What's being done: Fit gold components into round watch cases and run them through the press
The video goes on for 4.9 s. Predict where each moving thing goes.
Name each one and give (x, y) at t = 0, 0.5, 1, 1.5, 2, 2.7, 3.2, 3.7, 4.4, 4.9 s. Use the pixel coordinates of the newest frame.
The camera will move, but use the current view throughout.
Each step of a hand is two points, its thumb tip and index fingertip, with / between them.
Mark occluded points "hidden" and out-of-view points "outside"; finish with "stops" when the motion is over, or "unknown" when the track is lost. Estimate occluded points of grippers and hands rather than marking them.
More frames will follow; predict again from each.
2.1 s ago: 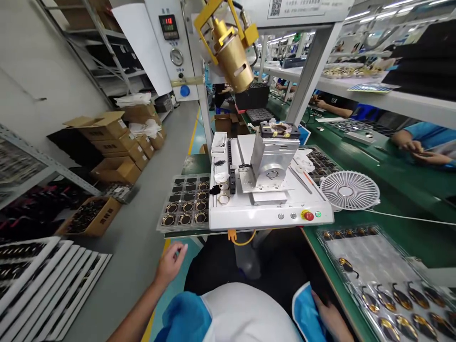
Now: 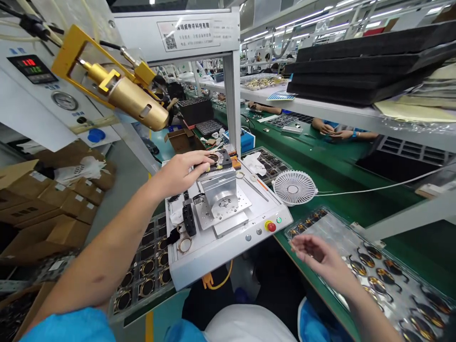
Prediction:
gold round watch case: (304, 249) (259, 262) (255, 266) (254, 266) (253, 265) (252, 269) (273, 255) (275, 246) (255, 268) (263, 262)
small black scraper tool: (174, 198) (174, 198) (174, 198) (174, 173) (179, 138) (171, 138) (163, 159) (175, 199) hidden hidden
left hand: (212, 168)/(216, 168) (216, 185)/(214, 164) (177, 205)/(171, 197) (174, 179)/(161, 171) (177, 146)/(156, 137) (169, 145)/(148, 138) (162, 162)/(144, 158) (176, 205)/(164, 198) (252, 277)/(251, 251) (265, 270)/(263, 253)
right hand: (296, 250)/(293, 241) (260, 265)/(251, 235) (257, 266)/(250, 240) (255, 266)/(249, 239) (253, 266)/(246, 239) (254, 273)/(248, 239) (272, 256)/(278, 226) (274, 246)/(277, 220) (251, 296)/(258, 249) (318, 256)/(318, 250)

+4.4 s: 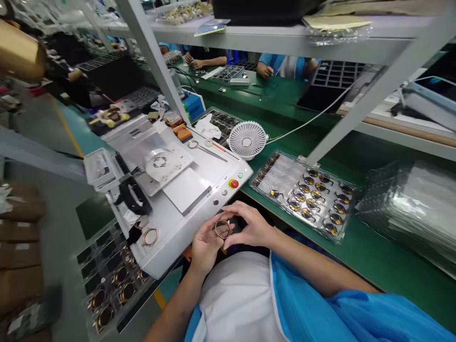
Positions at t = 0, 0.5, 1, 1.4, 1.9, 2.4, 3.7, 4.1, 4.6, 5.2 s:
gold round watch case: (222, 228) (233, 218) (228, 231) (221, 250) (220, 256) (208, 254) (226, 249) (228, 247) (183, 230) (208, 240)
round black and gold component with ribbon cable: (274, 194) (274, 194) (276, 191) (229, 218) (222, 223) (214, 227) (218, 216) (221, 214) (232, 205) (210, 237)
left hand: (221, 238)/(217, 215) (235, 224)/(231, 211) (232, 236)/(227, 224) (217, 266)/(224, 220) (220, 274)/(219, 221) (206, 270)/(211, 227) (236, 265)/(220, 230) (235, 260)/(227, 231) (190, 241)/(181, 222) (214, 253)/(201, 227)
right hand: (222, 253)/(220, 211) (275, 194)/(275, 189) (276, 194)/(276, 192) (238, 222)/(230, 225) (226, 221)/(218, 208) (220, 226)/(218, 233) (216, 217)/(217, 214) (215, 222)/(218, 216) (227, 206)/(233, 207) (206, 244)/(217, 229)

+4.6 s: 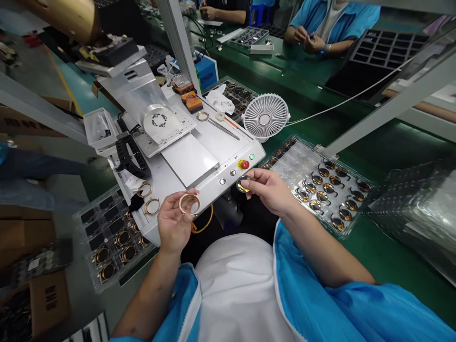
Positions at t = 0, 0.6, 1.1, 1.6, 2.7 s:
gold round watch case: (189, 204) (214, 217) (214, 215) (214, 214) (209, 212)
round black and gold component with ribbon cable: (244, 184) (217, 215) (215, 214) (214, 213) (209, 212)
left hand: (196, 215)/(187, 196) (219, 230)/(207, 204) (219, 229)/(206, 204) (219, 229)/(205, 204) (218, 222)/(193, 194)
right hand: (239, 185)/(244, 187) (212, 221)/(225, 207) (214, 217)/(222, 203) (209, 218)/(221, 202) (214, 161)/(222, 167)

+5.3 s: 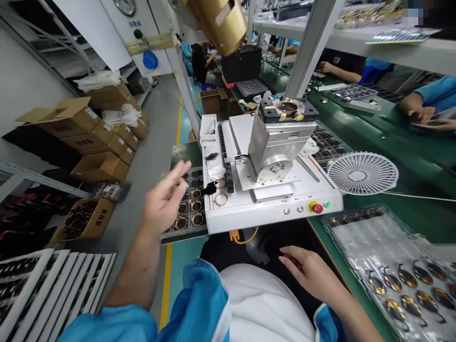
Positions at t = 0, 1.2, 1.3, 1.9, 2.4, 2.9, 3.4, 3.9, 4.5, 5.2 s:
gold round watch case: (289, 107) (325, 89) (374, 131) (328, 223) (314, 223) (291, 242) (281, 241) (286, 247) (290, 257) (266, 242)
gold round watch case: hidden (273, 97) (300, 96) (319, 85) (319, 85) (319, 85) (319, 85) (319, 85) (319, 85) hidden
round black and gold component with ribbon cable: hidden hidden hidden (451, 268) (451, 268) (451, 268) (451, 268) outside (299, 232) (275, 215)
left hand: (190, 190)/(191, 174) (287, 108)/(275, 113) (305, 102)/(286, 112) (303, 140)/(291, 110) (276, 227)/(275, 221) (287, 246)/(284, 230) (284, 246)/(277, 232) (288, 254)/(282, 240) (287, 272)/(292, 231) (267, 249)/(268, 216)
right hand: (282, 256)/(277, 254) (317, 102)/(318, 95) (335, 134)/(335, 124) (319, 226)/(322, 209) (311, 225)/(319, 203) (278, 259)/(288, 227) (424, 246)/(438, 261) (439, 250)/(448, 259) (304, 234)/(296, 224) (288, 185)/(296, 188)

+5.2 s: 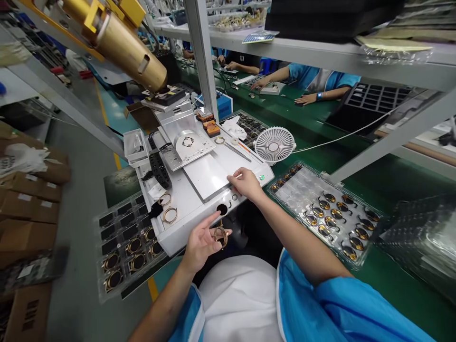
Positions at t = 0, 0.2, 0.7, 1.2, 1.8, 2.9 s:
gold round watch case: (220, 237) (226, 241) (240, 239) (239, 241) (229, 231) (232, 234)
round black and gold component with ribbon cable: (222, 209) (217, 206) (239, 208) (242, 210) (231, 227) (232, 233)
left hand: (220, 245)/(220, 212) (231, 249)/(217, 211) (245, 256)/(237, 216) (241, 252)/(240, 218) (233, 244)/(224, 220) (235, 245)/(226, 225)
right hand: (228, 176)/(235, 176) (229, 192)/(235, 193) (238, 209)/(238, 211) (239, 212)/(242, 214) (229, 232)/(239, 223) (226, 233)/(239, 233)

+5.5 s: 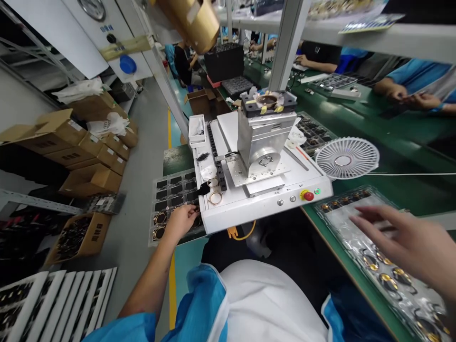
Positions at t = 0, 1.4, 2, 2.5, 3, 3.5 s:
gold round watch case: (267, 100) (307, 210) (278, 229) (251, 225) (257, 230) (267, 245)
gold round watch case: (193, 212) (289, 78) stops
round black and gold component with ribbon cable: (415, 242) (415, 242) (415, 242) (415, 242) (407, 232) (289, 223)
left hand: (196, 214)/(199, 211) (275, 138)/(269, 108) (270, 234)/(269, 221) (267, 230)/(263, 216) (271, 236)/(267, 220) (283, 260)/(282, 222)

